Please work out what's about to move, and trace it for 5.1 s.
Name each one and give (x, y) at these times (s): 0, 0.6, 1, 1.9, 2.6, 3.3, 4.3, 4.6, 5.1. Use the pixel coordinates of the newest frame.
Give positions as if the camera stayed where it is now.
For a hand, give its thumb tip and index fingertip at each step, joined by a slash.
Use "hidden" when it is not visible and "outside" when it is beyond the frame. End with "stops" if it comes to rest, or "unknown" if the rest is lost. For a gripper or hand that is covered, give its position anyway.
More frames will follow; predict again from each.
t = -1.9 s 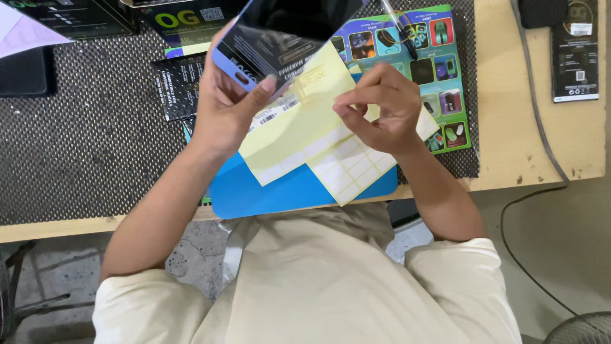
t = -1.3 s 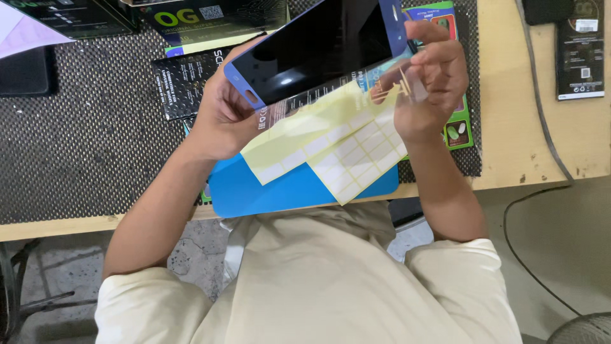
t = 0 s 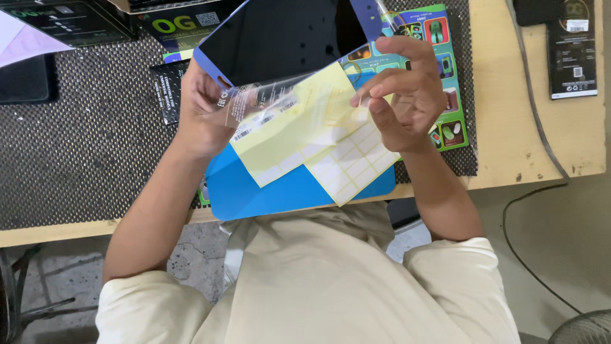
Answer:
blue-framed phone display: (286, 33) (287, 38) (316, 91) (304, 60) (305, 56) (302, 57) (325, 97) (303, 76) (249, 48)
clear printed protective film: (296, 103) (321, 66) (322, 79) (315, 63) (306, 55) (304, 57) hidden hidden hidden
left hand: (257, 93)/(239, 32) (275, 90)/(254, 19) (279, 106)/(295, 63) (252, 62)/(258, 92) (262, 79)/(274, 92) (254, 76)/(276, 53) (293, 116)/(310, 109) (285, 99)/(290, 74) (264, 89)/(222, 29)
right hand: (376, 97)/(373, 93) (399, 51)/(390, 54) (386, 46)/(384, 47) (387, 41)/(382, 42) (302, 126)/(290, 92) (352, 55)/(342, 20) (347, 80)/(353, 78) (368, 54)/(340, 55) (294, 109)/(308, 102)

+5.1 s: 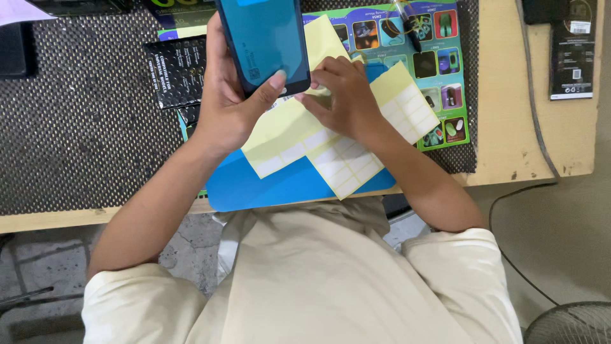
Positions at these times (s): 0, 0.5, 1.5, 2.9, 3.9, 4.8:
blue-framed phone display: (263, 29) (264, 29) (279, 29) (316, 47) (308, 74) (305, 76)
white barcode sticker: hidden hidden outside (382, 3) (307, 96) (308, 90)
left hand: (277, 74)/(234, 5) (278, 72)/(238, 4) (293, 89)/(255, 11) (318, 122)/(292, 37) (280, 84)/(296, 77) (281, 80)/(285, 47)
right hand: (299, 98)/(314, 91) (298, 96)/(315, 91) (341, 75)/(364, 27) (332, 94)/(388, 30) (314, 94)/(323, 97) (329, 79)/(335, 43)

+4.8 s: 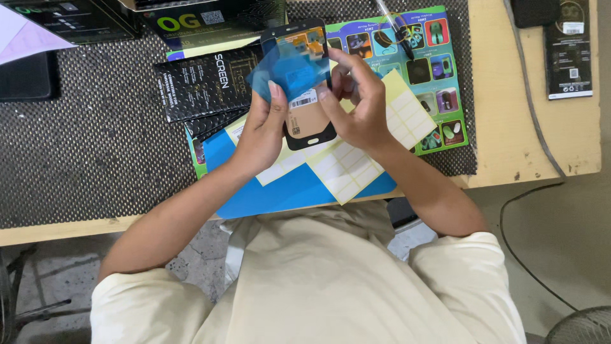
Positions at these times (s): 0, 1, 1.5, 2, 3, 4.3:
blue-framed phone display: (299, 86) (306, 87) (300, 78) (304, 82) (352, 44) (311, 71)
black bubble pouch marked SCREEN: (213, 82) (213, 82) (213, 82) (213, 82) (237, 75) (218, 77)
clear printed protective film: hidden hidden hidden hidden (352, 44) (321, 71)
left hand: (276, 90)/(281, 61) (283, 93)/(286, 74) (286, 102)/(293, 75) (292, 94)/(300, 72) (270, 93)/(248, 32) (290, 101)/(264, 34)
right hand: (321, 88)/(325, 55) (292, 116)/(329, 45) (353, 79)/(319, 60) (323, 94)/(322, 70) (405, 48)/(408, 17) (361, 70)/(357, 64)

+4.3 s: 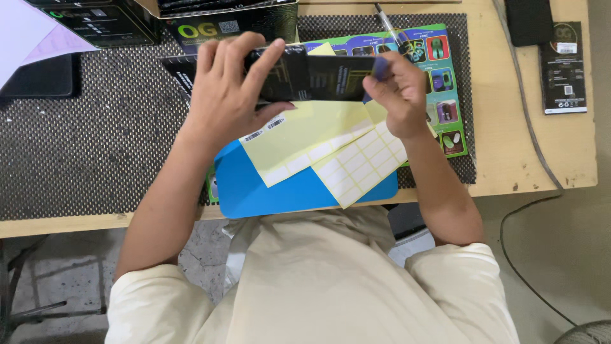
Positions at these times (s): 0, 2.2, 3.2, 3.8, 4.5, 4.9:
blue-framed phone display: hidden hidden hidden (376, 44) (315, 136) (312, 153)
black bubble pouch marked SCREEN: (227, 124) (227, 124) (272, 89) (260, 84) (248, 86) (248, 86)
right hand: (367, 79)/(363, 73) (344, 106)/(338, 107) (334, 93)/(327, 87) (434, 33)/(419, 46) (331, 117)/(321, 113) (326, 129)/(317, 123)

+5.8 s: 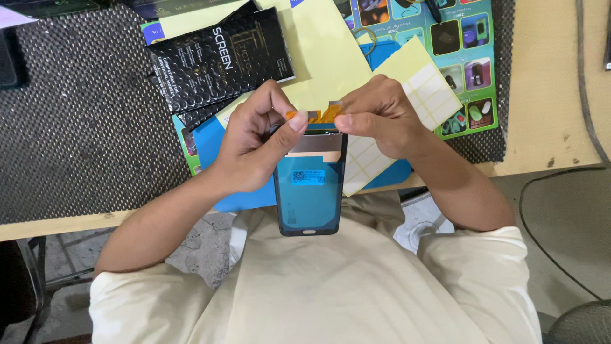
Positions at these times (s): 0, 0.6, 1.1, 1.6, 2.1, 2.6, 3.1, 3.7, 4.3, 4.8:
blue-framed phone display: (309, 180) (298, 154) (299, 153) (298, 156) (302, 143) (334, 57) (283, 22) (315, 35) outside (311, 28)
clear printed protective film: hidden hidden hidden hidden hidden hidden (287, 22) (317, 35) (323, 77) (326, 100)
left hand: (301, 114)/(295, 126) (269, 116)/(285, 105) (299, 117)/(288, 104) (302, 124)/(292, 108) (301, 117)/(285, 83) (329, 171)/(327, 89) (242, 66)/(245, 56) (291, 107)/(303, 60) (263, 99)/(239, 8) (263, 103)/(256, 8)
right hand: (336, 118)/(353, 144) (323, 140)/(304, 116) (337, 119)/(317, 125) (334, 129)/(317, 126) (340, 114)/(323, 113) (388, 39)/(368, 37) (378, 23)/outside (370, 21)/(374, 19) (433, 36)/(426, 36) (428, 75)/(428, 68)

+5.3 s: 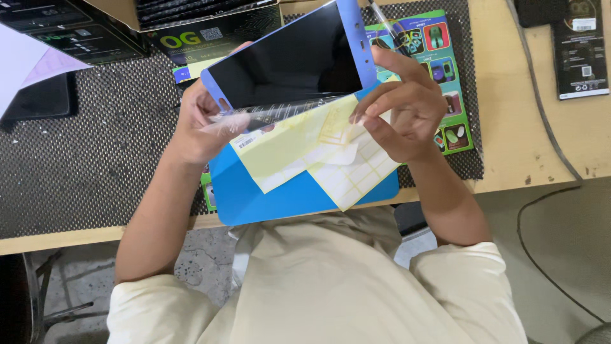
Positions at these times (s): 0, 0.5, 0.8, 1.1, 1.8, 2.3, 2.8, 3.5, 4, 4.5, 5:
blue-framed phone display: (291, 62) (258, 37) (270, 39) (304, 104) (306, 110) (297, 81) (291, 61) (300, 60) (288, 61) (314, 99) (315, 147)
clear printed protective film: (291, 122) (283, 119) (308, 94) (315, 97) (309, 96) (309, 77) (294, 60) (301, 60) (290, 61) hidden hidden
left hand: (249, 118)/(250, 58) (243, 111)/(217, 44) (256, 99)/(218, 20) (275, 119)/(290, 71) (252, 87)/(268, 100) (247, 76)/(277, 73) (240, 77)/(268, 60) (248, 89)/(269, 64) (232, 76)/(240, 103) (258, 88)/(288, 78) (302, 137)/(311, 95)
right hand: (367, 113)/(371, 113) (350, 109)/(352, 110) (373, 73)/(374, 77) (376, 63)/(376, 67) (372, 72)/(373, 75) (377, 58)/(380, 62) (354, 72)/(351, 67) (322, 104)/(308, 64) (379, 53)/(374, 5) (359, 84)/(371, 76) (315, 121)/(317, 109)

